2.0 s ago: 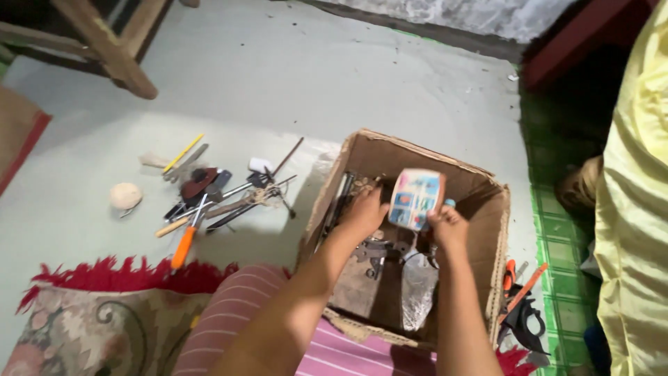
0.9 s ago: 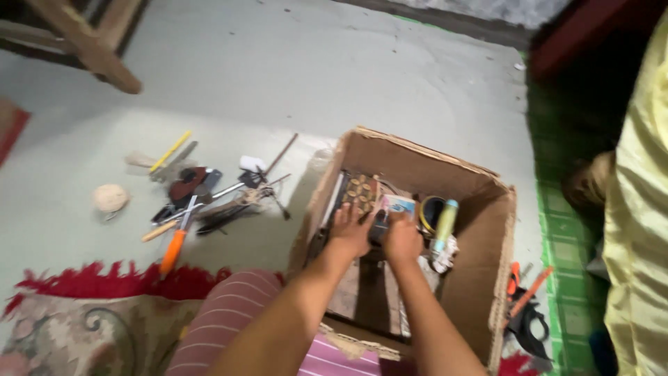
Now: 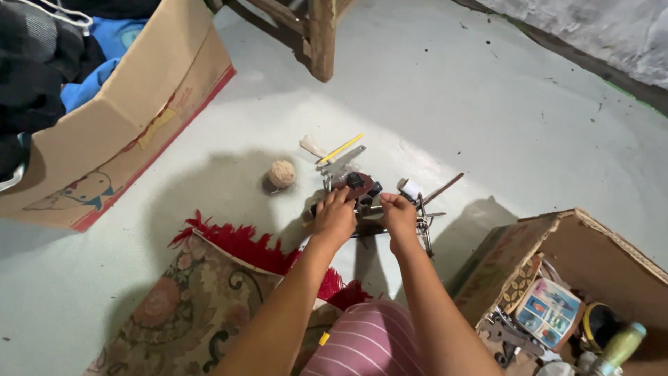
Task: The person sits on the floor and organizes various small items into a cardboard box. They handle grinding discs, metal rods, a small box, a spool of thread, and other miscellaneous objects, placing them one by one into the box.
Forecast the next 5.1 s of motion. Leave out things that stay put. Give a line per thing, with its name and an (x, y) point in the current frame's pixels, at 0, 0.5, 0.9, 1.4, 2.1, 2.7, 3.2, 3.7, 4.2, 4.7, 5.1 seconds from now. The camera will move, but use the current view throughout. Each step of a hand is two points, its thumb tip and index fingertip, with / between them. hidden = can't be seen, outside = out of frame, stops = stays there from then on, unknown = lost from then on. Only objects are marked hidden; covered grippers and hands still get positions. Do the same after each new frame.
stack of grinding discs: (356, 187) (394, 203) (523, 262) (578, 328) (549, 291) (537, 281) (572, 288) (601, 299) (588, 305) (577, 311) (577, 311)
pale green tube with blue cap: (620, 348) (620, 348) (620, 348) (620, 348) (620, 348) (635, 361) (648, 371) outside outside hidden hidden
black and yellow round pad: (602, 326) (602, 326) (602, 326) (602, 326) (602, 326) (599, 315) (643, 332) outside (667, 338) (638, 327) (613, 324)
left hand: (352, 215)/(353, 200) (364, 210)/(373, 199) (497, 258)/(489, 246) (569, 324)/(566, 319) (544, 305)/(541, 294) (534, 292)/(532, 280) (571, 297)/(577, 286) (603, 309)/(620, 310) (614, 325)/(628, 333) (577, 330)/(605, 319) (568, 343)/(594, 338)
right hand: (384, 201)/(381, 197) (412, 204)/(408, 202) (563, 286)/(557, 277) outside outside (621, 327)/(624, 320) (655, 343)/outside outside outside (653, 341)/outside (631, 337)/(661, 324)

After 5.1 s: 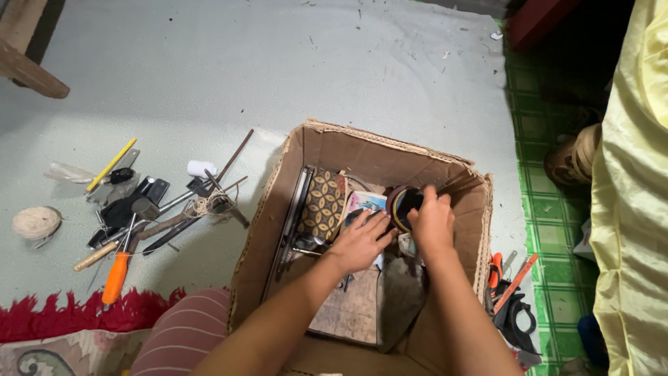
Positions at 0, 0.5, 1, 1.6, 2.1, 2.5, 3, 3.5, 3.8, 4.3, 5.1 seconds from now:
small dark metal block: (145, 208) hidden hidden hidden (182, 194) (330, 217) (321, 242) (340, 251) (339, 247) hidden hidden
orange-handled screwdriver: (116, 278) (116, 278) (116, 278) (116, 278) (116, 278) (116, 278) (116, 278) (116, 278) (116, 278) (116, 278) (134, 272)
left hand: (377, 245)/(393, 229) (376, 244)/(383, 229) (227, 194)/(231, 178) (140, 222)/(147, 200) (148, 199)/(169, 198) (309, 216)/(323, 217) (312, 215)/(315, 233) (319, 218)/(323, 226) (322, 222)/(325, 224) (178, 200)/(175, 183) (136, 288)/(129, 292)
right hand: (412, 213)/(426, 191) (406, 213)/(427, 194) (234, 189)/(237, 171) (190, 207)/(187, 203) (170, 222)/(180, 187) (316, 246)/(321, 213) (317, 267)/(321, 247) (338, 266)/(338, 244) (330, 259)/(336, 236) (198, 203)/(198, 189) (143, 264)/(145, 264)

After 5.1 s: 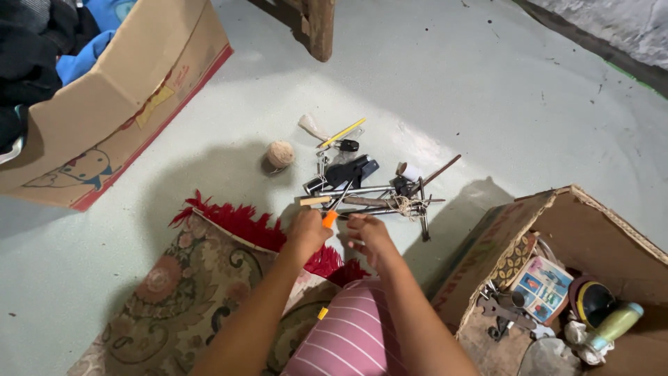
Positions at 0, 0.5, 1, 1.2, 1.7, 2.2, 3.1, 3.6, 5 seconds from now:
orange-handled screwdriver: (329, 219) (372, 233) (408, 233) (415, 207) (513, 220) (635, 279) (525, 369) (456, 347) (464, 362)
wooden-handled file: (315, 201) (318, 201) (334, 189) (377, 173) (500, 223) (616, 287) outside hidden (470, 373)
left hand: (326, 233)/(317, 233) (310, 213)/(306, 197) (323, 202)/(325, 206) (374, 191)/(379, 188) (497, 241)/(501, 221) (604, 303)/(602, 289) (515, 297)/(544, 303) (441, 322)/(437, 323) (460, 334)/(456, 338)
right hand: (350, 219)/(348, 220) (376, 202)/(361, 212) (422, 209)/(405, 210) (439, 191)/(421, 180) (539, 209)/(524, 193) (634, 272)/(636, 253) (516, 367)/(511, 357) (472, 357)/(467, 347) (501, 363)/(493, 349)

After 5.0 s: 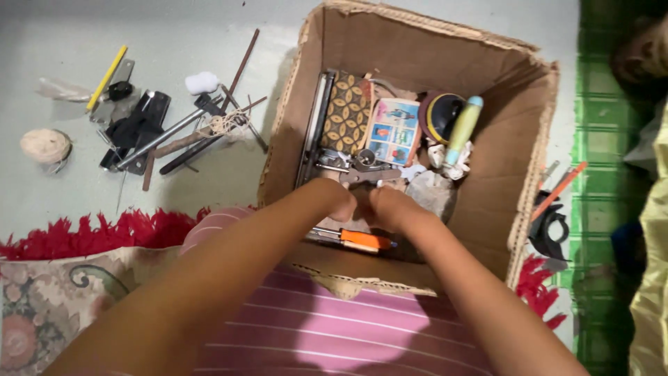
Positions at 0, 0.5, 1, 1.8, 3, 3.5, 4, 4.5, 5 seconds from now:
dark metal chisel: hidden (559, 203) (526, 196) (414, 160) (337, 221) (336, 218) stops
orange hacksaw blade: (555, 193) (555, 193) (555, 193) (555, 193) (555, 193) (555, 193) (538, 213) (587, 187) (479, 93)
left hand: (339, 216)/(342, 221) (544, 171)/(557, 167) (556, 171)/(581, 168) (374, 139)/(383, 134) (320, 197)/(320, 198) (442, 186)/(445, 191) (573, 165)/(590, 150) (586, 168)/(595, 156) (460, 131)/(461, 135)
right hand: (371, 223)/(362, 215) (588, 175)/(587, 166) (518, 214)/(518, 219) (449, 178)/(442, 177) (356, 226)/(354, 219) (435, 191)/(427, 179) (550, 200)/(546, 201) (568, 194)/(564, 197) (467, 96)/(465, 106)

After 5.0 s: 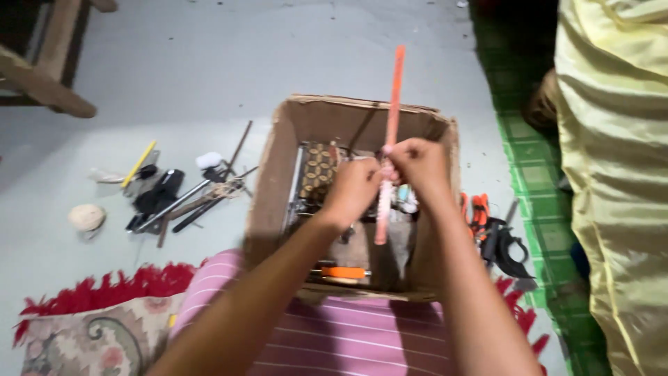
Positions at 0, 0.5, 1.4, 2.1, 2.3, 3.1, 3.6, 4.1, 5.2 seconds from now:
orange hacksaw blade: (390, 145) (304, 181) hidden (288, 195) stops
slim black tool: (499, 236) (499, 236) (499, 236) (499, 236) (499, 236) (494, 247) (424, 178) (331, 244) (349, 235)
left hand: (384, 173)/(387, 175) (306, 225)/(298, 199) (304, 255)/(298, 232) (436, 188)/(442, 171) (486, 202)/(496, 199) (496, 201)/(509, 194) (377, 186)/(382, 186) (306, 239)/(309, 233) (394, 190)/(390, 189)
right hand: (387, 149)/(389, 155) (308, 208)/(306, 209) (287, 207)/(293, 208) (456, 156)/(450, 154) (513, 180)/(508, 177) (490, 237)/(485, 237) (436, 176)/(431, 171) (362, 239)/(364, 239) (419, 195)/(421, 189)

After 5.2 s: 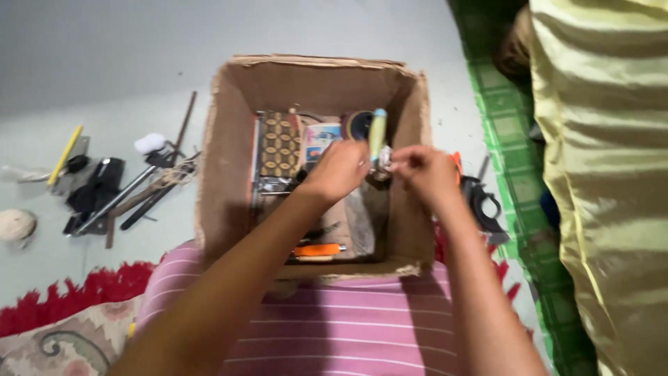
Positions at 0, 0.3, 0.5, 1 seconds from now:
left hand: (365, 164)/(360, 162) (477, 161)/(481, 154) (468, 166)/(487, 151) (468, 161)/(484, 146)
right hand: (393, 167)/(394, 160) (494, 174)/(494, 169) (462, 196)/(467, 191) (441, 197)/(458, 193)

